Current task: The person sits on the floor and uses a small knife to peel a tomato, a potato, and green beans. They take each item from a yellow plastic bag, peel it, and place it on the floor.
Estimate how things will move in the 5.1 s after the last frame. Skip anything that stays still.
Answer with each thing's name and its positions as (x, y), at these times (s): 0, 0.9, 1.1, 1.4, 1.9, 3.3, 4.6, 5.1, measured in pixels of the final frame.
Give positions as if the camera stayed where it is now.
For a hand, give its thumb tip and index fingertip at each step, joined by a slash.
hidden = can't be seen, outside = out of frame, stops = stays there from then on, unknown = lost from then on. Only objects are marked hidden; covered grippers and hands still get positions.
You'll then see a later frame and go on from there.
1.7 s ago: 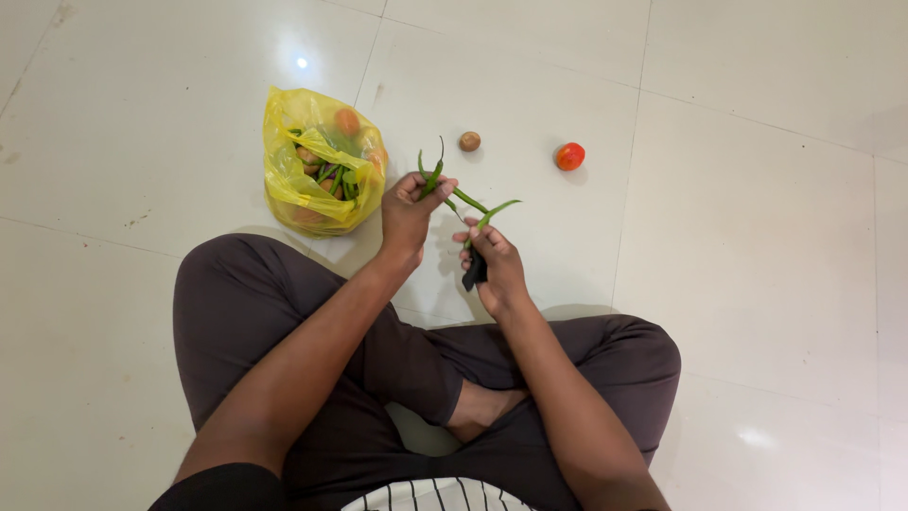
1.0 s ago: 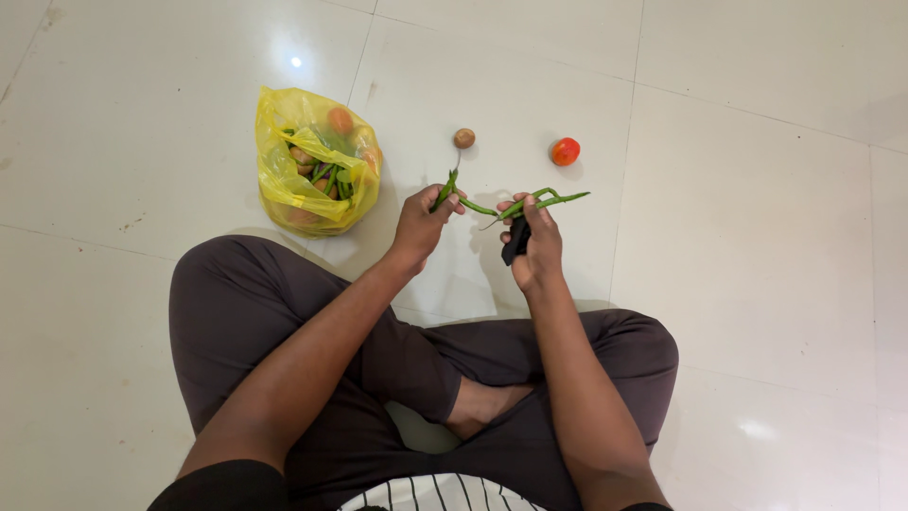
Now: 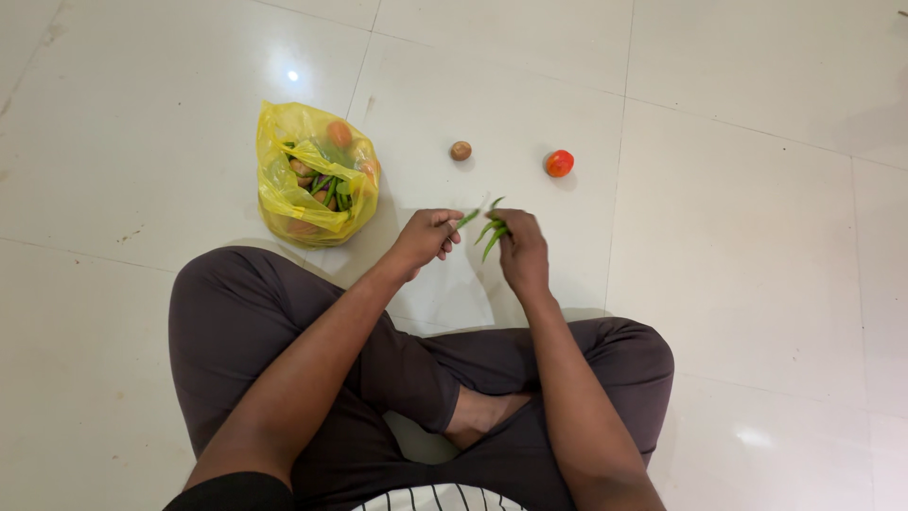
small black cloth: hidden (491, 256) (496, 255) (498, 248) (523, 234) (495, 249) hidden (510, 260)
bunch of green chilies: (492, 230) (475, 219) (476, 219) (471, 219) (455, 213) (483, 219) (457, 225) (447, 215)
green chili with bent tip: hidden hidden hidden hidden hidden hidden (481, 219) (520, 212)
left hand: (454, 224)/(463, 220) (474, 223)/(488, 214) (475, 223)/(489, 213) (474, 219)/(484, 216) (461, 210)/(469, 212) (465, 208)/(492, 220) (467, 225)/(461, 227) (462, 216)/(461, 219)
right hand: (498, 234)/(491, 214) (479, 228)/(479, 223) (480, 228)/(485, 224) (481, 227)/(486, 225) (506, 220)/(512, 209) (472, 239)/(478, 238) (469, 242)/(470, 242) (506, 223)/(501, 213)

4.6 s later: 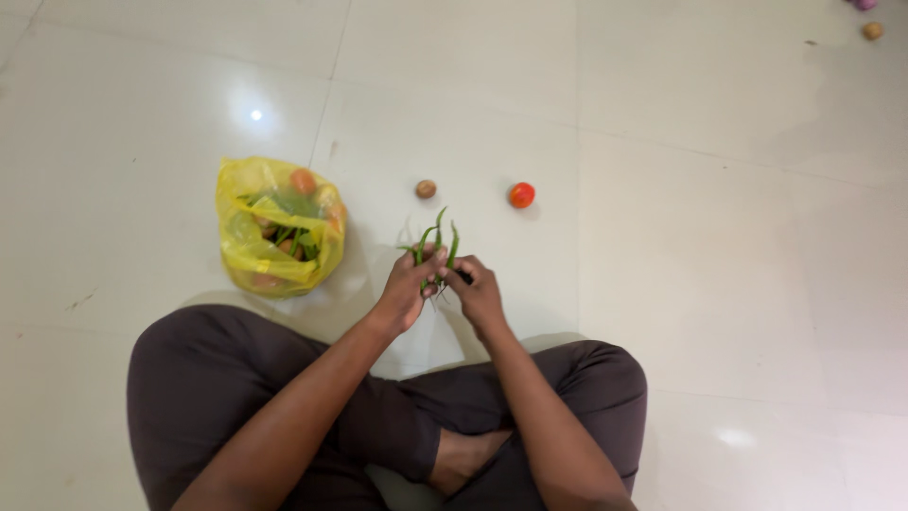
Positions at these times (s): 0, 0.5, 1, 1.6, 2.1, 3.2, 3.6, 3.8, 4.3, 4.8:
small black cloth: hidden (485, 284) (475, 267) (464, 265) (462, 252) (483, 248) (464, 254) (488, 242) (488, 244) (478, 247)
green chili with bent tip: (454, 246) (491, 236) (468, 226) (477, 253) (474, 238) (482, 246) stops
left hand: (440, 253)/(435, 254) (434, 243)/(434, 247) (446, 252)/(447, 255) (458, 266)/(455, 264) (452, 259)/(445, 257) (457, 266)/(453, 271) (455, 271)/(450, 266) stops
right hand: (444, 269)/(445, 268) (478, 248)/(473, 238) (478, 248)/(475, 234) (469, 256)/(472, 240) (493, 250)/(472, 238) (486, 245)/(483, 239) (471, 253)/(465, 246) (486, 244)/(481, 239) (485, 245)/(481, 242) (476, 250)/(471, 248)

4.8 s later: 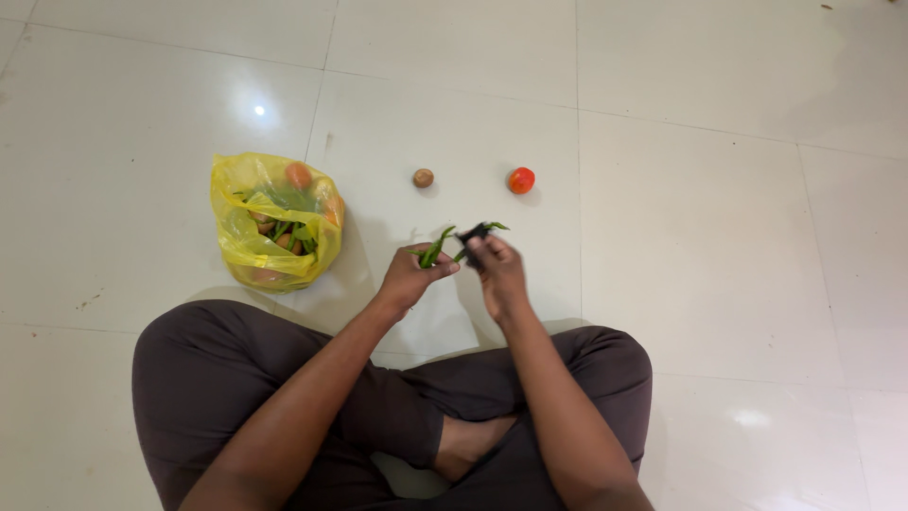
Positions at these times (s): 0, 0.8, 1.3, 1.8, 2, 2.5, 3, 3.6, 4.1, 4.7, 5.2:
small black cloth: (475, 240) (477, 244) (473, 258) (556, 229) (549, 228) (553, 223) (475, 240) (460, 237) (478, 234) (480, 228) (473, 237)
bunch of green chilies: (431, 253) (439, 252) (418, 265) (466, 245) (474, 245) (456, 246) (429, 236) (435, 246) (423, 238) (428, 247) (428, 249)
green chili with bent tip: (480, 237) (481, 238) (443, 256) (477, 239) (486, 244) (497, 235) stops
left hand: (453, 267)/(447, 266) (460, 269)/(444, 263) (439, 274)/(428, 272) (473, 256)/(458, 252) (479, 257)/(465, 251) (476, 255)/(460, 256) (436, 245)/(445, 244) (450, 257)/(443, 256) (429, 241)/(433, 254) (452, 253)/(453, 262) (455, 261)/(450, 263)
right hand: (473, 243)/(469, 241) (471, 243)/(467, 242) (472, 256)/(477, 249) (552, 228)/(559, 226) (545, 228)/(550, 227) (554, 221)/(548, 221) (488, 238)/(479, 234) (461, 247)/(457, 244) (475, 239)/(478, 240) (484, 233)/(485, 226) (471, 241)/(473, 236)

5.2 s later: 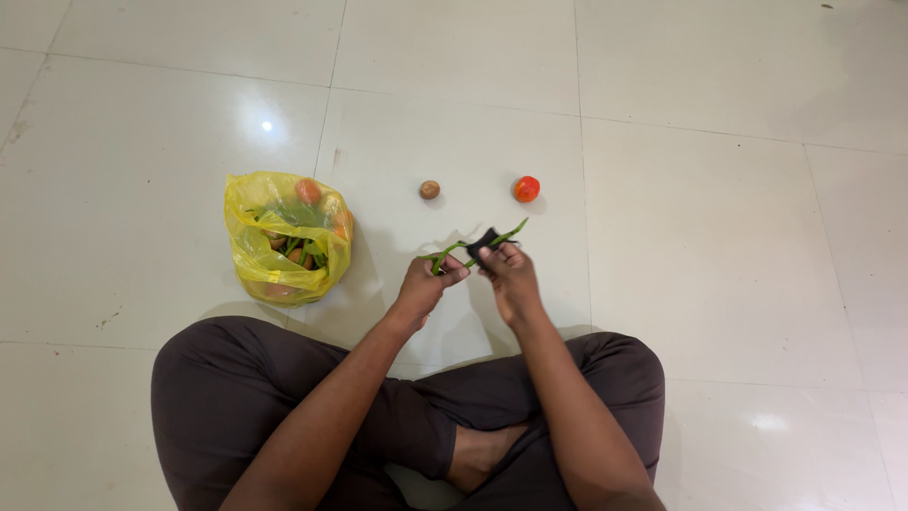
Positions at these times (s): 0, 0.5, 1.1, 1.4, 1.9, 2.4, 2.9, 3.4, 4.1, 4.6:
small black cloth: (484, 247) (467, 250) (472, 248) (470, 249) (468, 255) (480, 242) (493, 237) (503, 241) (491, 243) (477, 249)
right hand: (482, 251)/(484, 246) (474, 255)/(474, 251) (470, 256)/(471, 253) (474, 255)/(474, 253) (470, 257)/(467, 258) (489, 248)/(488, 251) (497, 241)/(494, 241) (503, 239)/(499, 240) (491, 244)/(488, 247) (473, 252)/(474, 257)

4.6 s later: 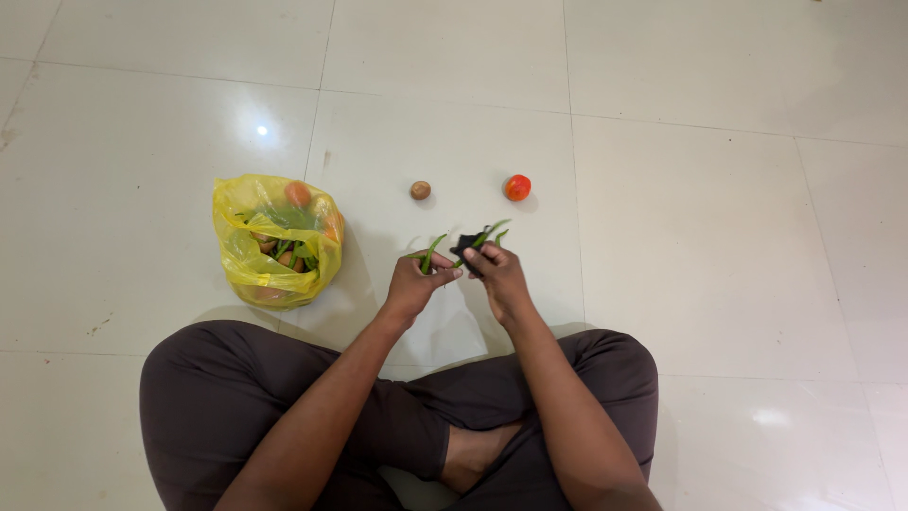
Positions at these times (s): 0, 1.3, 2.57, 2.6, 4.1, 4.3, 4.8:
small black cloth: (471, 248) (482, 243) (478, 245) (479, 245) (516, 221) (467, 242) (468, 244)
bunch of green chilies: (427, 258) (431, 263) (429, 267) (429, 267) (419, 247) (406, 256) (414, 243)
left hand: (458, 273)/(450, 272) (460, 279)/(453, 278) (459, 285)/(447, 279) (459, 285)/(449, 279) (431, 260)/(434, 257) (411, 268)/(421, 266) (419, 252)/(427, 245)
right hand: (468, 251)/(468, 257) (481, 244)/(479, 249) (473, 247)/(474, 256) (474, 247)/(474, 255) (522, 223)/(517, 232) (477, 243)/(469, 247) (476, 246)/(465, 247)

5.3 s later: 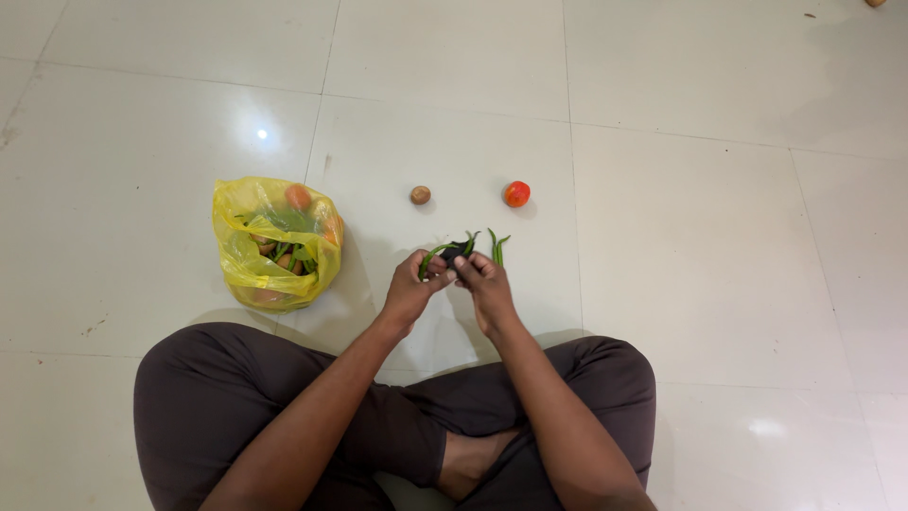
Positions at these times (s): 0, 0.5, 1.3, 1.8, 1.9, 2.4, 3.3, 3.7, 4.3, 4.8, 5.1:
small black cloth: (454, 254) (459, 248) (482, 237) (467, 244) (468, 241) (450, 246) (448, 250) (450, 249) (471, 245) (456, 251) (460, 251)
bunch of green chilies: (428, 261) (423, 256) (471, 157) (430, 278) (430, 274) (431, 262) (431, 259) (432, 260) (422, 262) (428, 263) (438, 266)
left hand: (450, 273)/(443, 270) (431, 264)/(441, 267) (483, 159)/(473, 166) (440, 281)/(447, 287) (440, 279)/(446, 286) (445, 268)/(445, 270) (447, 268)/(443, 267) (450, 272)/(444, 268) (440, 264)/(445, 265) (446, 270)/(444, 271) (444, 272)/(450, 273)
right hand: (458, 260)/(454, 263) (466, 254)/(461, 255) (486, 242)/(483, 243) (473, 252)/(471, 249) (473, 251)/(471, 248) (456, 254)/(452, 257) (454, 258)/(449, 261) (456, 259)/(451, 261) (472, 253)/(466, 253) (459, 259)/(458, 257) (458, 258)/(459, 258)

